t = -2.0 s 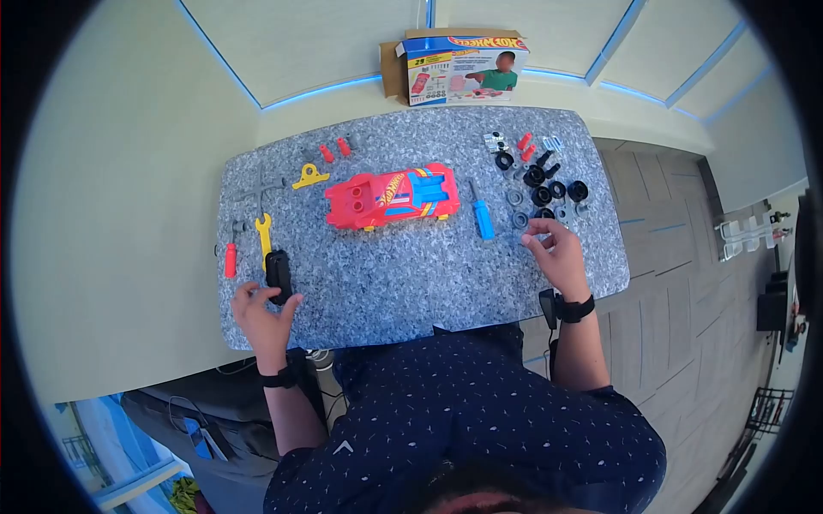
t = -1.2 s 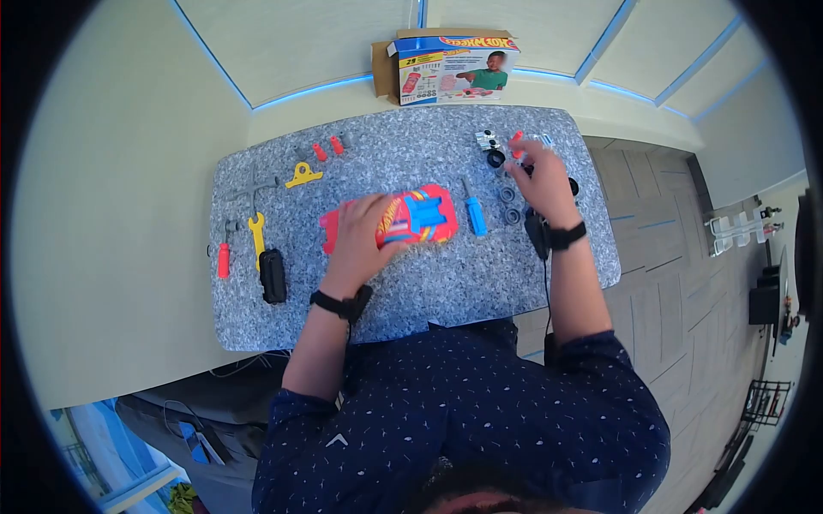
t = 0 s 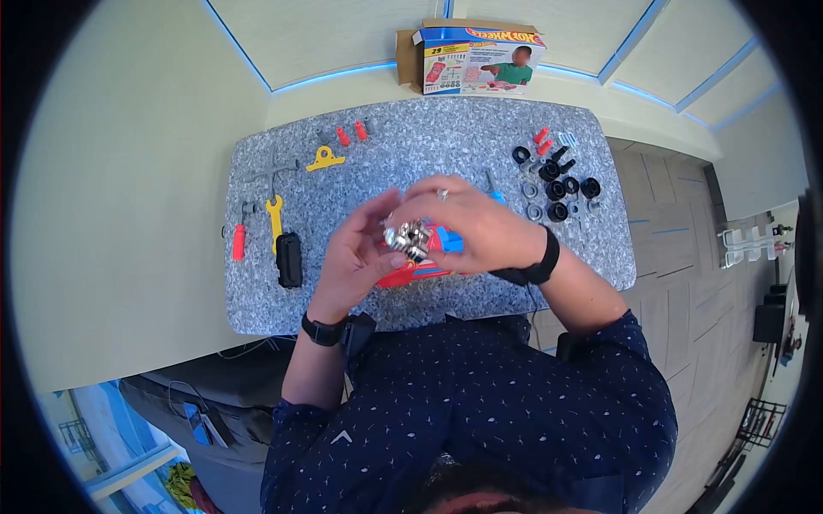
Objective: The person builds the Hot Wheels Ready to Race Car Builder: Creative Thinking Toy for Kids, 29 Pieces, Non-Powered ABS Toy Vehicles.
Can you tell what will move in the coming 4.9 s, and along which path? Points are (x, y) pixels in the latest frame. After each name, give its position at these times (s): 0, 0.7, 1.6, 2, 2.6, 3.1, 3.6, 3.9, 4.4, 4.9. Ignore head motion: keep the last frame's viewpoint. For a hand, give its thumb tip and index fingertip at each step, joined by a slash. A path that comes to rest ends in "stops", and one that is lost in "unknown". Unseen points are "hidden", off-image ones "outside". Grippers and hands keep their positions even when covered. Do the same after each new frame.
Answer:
red toy car body: (418, 261) (419, 252) (426, 250) stops
chrome engine block with two holes: (409, 240) (383, 256) hidden hidden hidden hidden hidden hidden hidden (373, 186)
chrome exhaust pipe piece: (566, 139) (566, 139) (566, 139) (574, 143) (589, 132) (461, 247) stops
left hand: (406, 259)/(395, 194) (381, 274)/(377, 241) (439, 283)/(435, 230) (438, 283)/(435, 231) (439, 277)/(432, 223) stops
right hand: (431, 250)/(396, 219) (476, 247)/(477, 217) (598, 141)/(585, 125) (584, 146)/(569, 137) (590, 137)/(589, 125) (466, 249)/(467, 239) (465, 252)/(465, 240) (466, 256)/(463, 239) (555, 222)/(568, 200) (540, 226)/(543, 201)

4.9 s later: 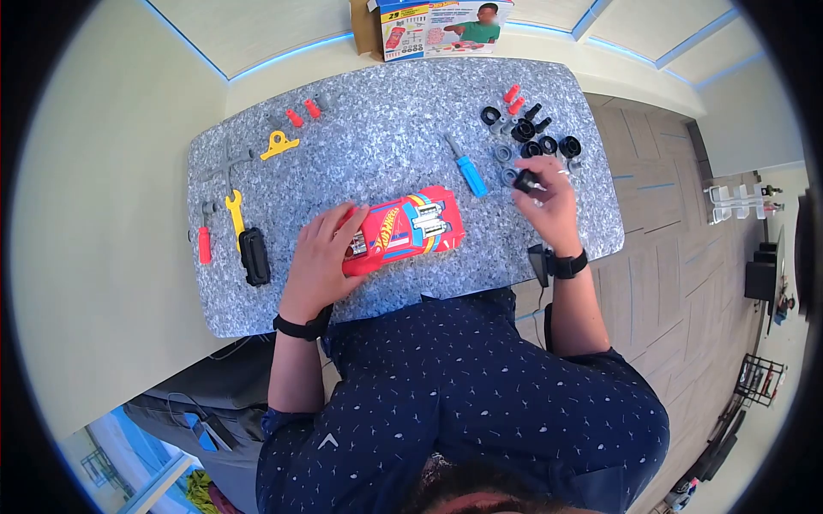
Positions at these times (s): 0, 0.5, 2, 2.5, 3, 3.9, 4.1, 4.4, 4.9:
red toy car body: (392, 233) (392, 225) (365, 205) (364, 215) stops
black toy wheel: (526, 181) (454, 206) (423, 202) (425, 218) stops
gray hub ring: (508, 176) (508, 176) (508, 176) (509, 176) (425, 218) stops
gray plastic screw: hidden hidden (494, 128) (494, 128) (494, 128) (494, 128) (494, 128) (494, 128) (473, 131)
left hand: (367, 274)/(364, 207) (374, 274)/(362, 207) (433, 220)/(423, 179) (434, 233)/(425, 194) (427, 236)/(424, 194) (427, 232)/(424, 190) (430, 234)/(425, 192) stops
right hand: (515, 193)/(517, 165) (454, 231)/(458, 187) (489, 187)/(496, 164) (508, 180)/(507, 166) (427, 217)/(427, 200) (427, 229)/(433, 204) (478, 180)/(486, 166) (508, 150)/(516, 137) (485, 131)/(483, 121)

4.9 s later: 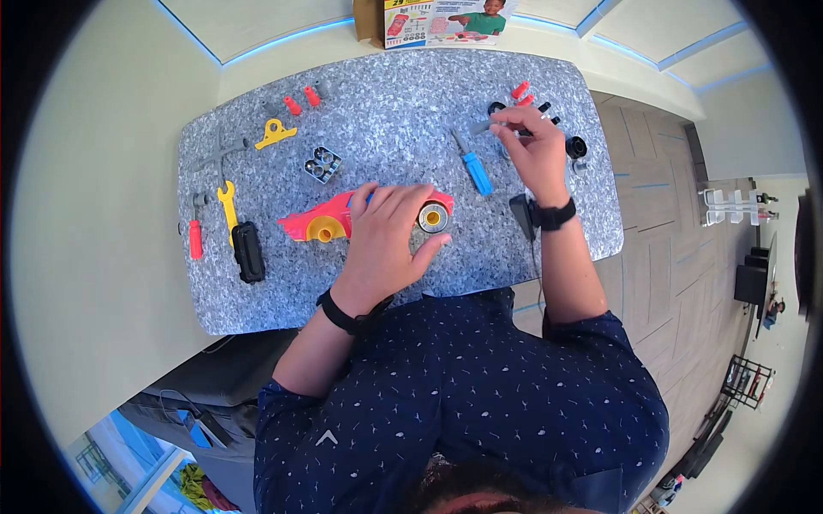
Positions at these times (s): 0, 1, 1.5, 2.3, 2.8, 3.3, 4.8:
gray plastic screw: (484, 128) (433, 215) (436, 216) hidden hidden (428, 213) (472, 195)
blue toy screwdriver: (476, 171) (476, 171) (479, 172) (460, 229) (457, 227) (455, 221) (557, 162)
left hand: (444, 236)/(433, 189) (439, 226)/(437, 180) (451, 237)/(442, 189) (444, 230)/(436, 205) (437, 221)/(443, 197) (439, 224)/(452, 186) (439, 240)/(442, 190)
right hand: (496, 129)/(494, 118) (434, 226)/(437, 204) (478, 184)/(489, 167) (445, 248)/(442, 204) (435, 258)/(441, 211) (441, 260)/(452, 202) (537, 161)/(551, 141)

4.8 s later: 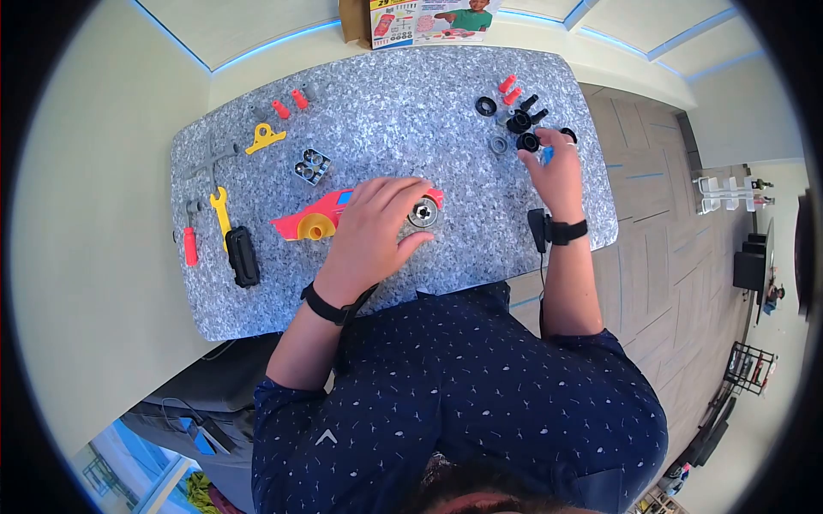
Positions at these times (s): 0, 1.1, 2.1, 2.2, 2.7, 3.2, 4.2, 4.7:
red toy car body: (355, 209) (374, 214) (390, 212) (395, 212) (398, 211) (395, 212) (389, 217) (391, 217)
blue toy screwdriver: (547, 154) (534, 161) (463, 225) (519, 189) (512, 147) (472, 139) (364, 227) (374, 237)
black toy wheel: (518, 122) (505, 146) (357, 239) stops
black hub ring: (485, 107) (485, 107) (485, 107) (485, 107) (485, 107) (465, 137) (352, 243) (354, 241)
left hand: (429, 236)/(429, 186) (341, 250)/(327, 210) (361, 262)/(351, 221) (360, 261)/(352, 221) (372, 266)/(358, 217) (374, 262)/(358, 214) (369, 260)/(341, 206) (365, 256)/(343, 204)
right hand: (526, 153)/(539, 133) (507, 168)/(507, 127) (421, 232)/(419, 194) (477, 187)/(487, 159) (493, 147)/(499, 124) (468, 150)/(462, 126) (361, 238)/(349, 223) (364, 255)/(355, 230)

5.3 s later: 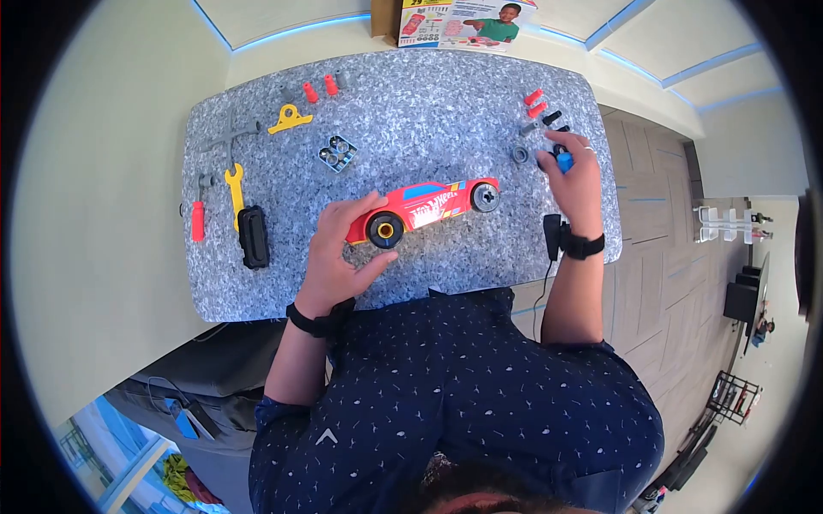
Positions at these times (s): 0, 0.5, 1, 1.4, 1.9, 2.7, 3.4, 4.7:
red toy car body: (423, 209) (422, 209) (426, 203) (406, 212) (424, 213) stops
blue toy screwdriver: (563, 159) (564, 146) (450, 238) (435, 209) (383, 231) (385, 216) (390, 235) (393, 234)
black plastic screw: (561, 130) (562, 131) (414, 240) (387, 231) stops
left hand: (390, 255)/(376, 195) (395, 262)/(368, 191) (400, 252)/(397, 212) (391, 246)/(376, 205) (393, 241)/(381, 217) (385, 245)/(383, 213) (390, 245)/(387, 218) (398, 250)/(391, 219)
right hand: (541, 152)/(549, 135) (548, 143)/(559, 123) (416, 253)/(407, 231) (408, 214)/(395, 204) (386, 233)/(349, 223) (379, 253)/(346, 226) (380, 253)/(352, 232) (398, 234)/(362, 224)

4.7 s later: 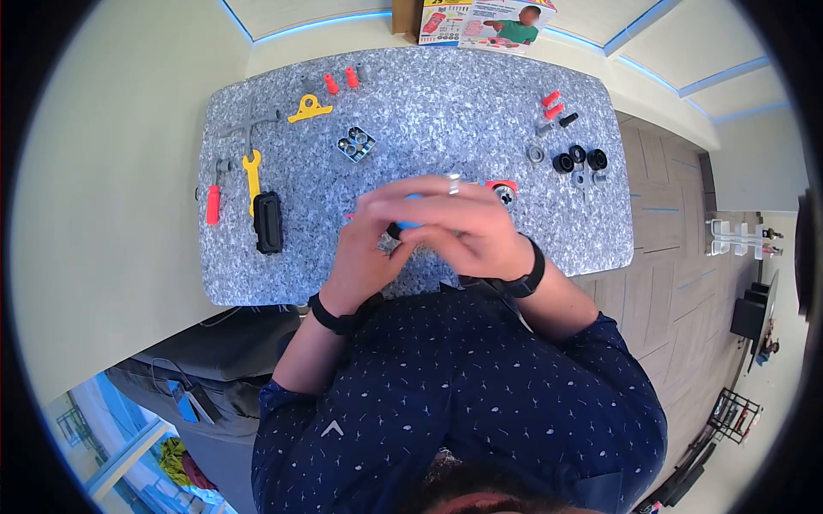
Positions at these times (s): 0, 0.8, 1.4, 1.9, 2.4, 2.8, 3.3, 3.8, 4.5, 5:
red toy car body: (435, 208) (440, 205) (441, 204) (437, 204) (440, 202) (443, 204) (450, 205) (453, 205) (451, 205) (448, 210)
chrome engine block with two holes: (356, 144) (356, 144) (356, 144) (359, 142) (383, 169) (407, 204) (414, 208) stops
blue toy screwdriver: (409, 218) (521, 215) (522, 215) (523, 214) (529, 213) (527, 212) (525, 212) (553, 159) (564, 111) (510, 174)
red plastic screw: (553, 112) (553, 112) (553, 112) (553, 112) (553, 112) (553, 112) (553, 112) (553, 112) (555, 107) (443, 170)
left hand: (412, 240)/(407, 209) (366, 215)/(368, 210) (384, 233)/(383, 198) (342, 163)/(370, 137) (382, 187)/(395, 145) (390, 203)/(412, 179) (406, 230)/(415, 185) (406, 254)/(407, 181) (416, 260)/(401, 180) (415, 207)/(406, 159)
right hand: (413, 219)/(379, 206) (517, 178)/(496, 191) (502, 205)/(508, 183) (497, 216)/(512, 181) (504, 213)/(516, 185) (504, 212)/(516, 185) (501, 211)/(512, 187) (535, 156)/(545, 133) (556, 110)/(559, 98) (466, 181)/(466, 165)

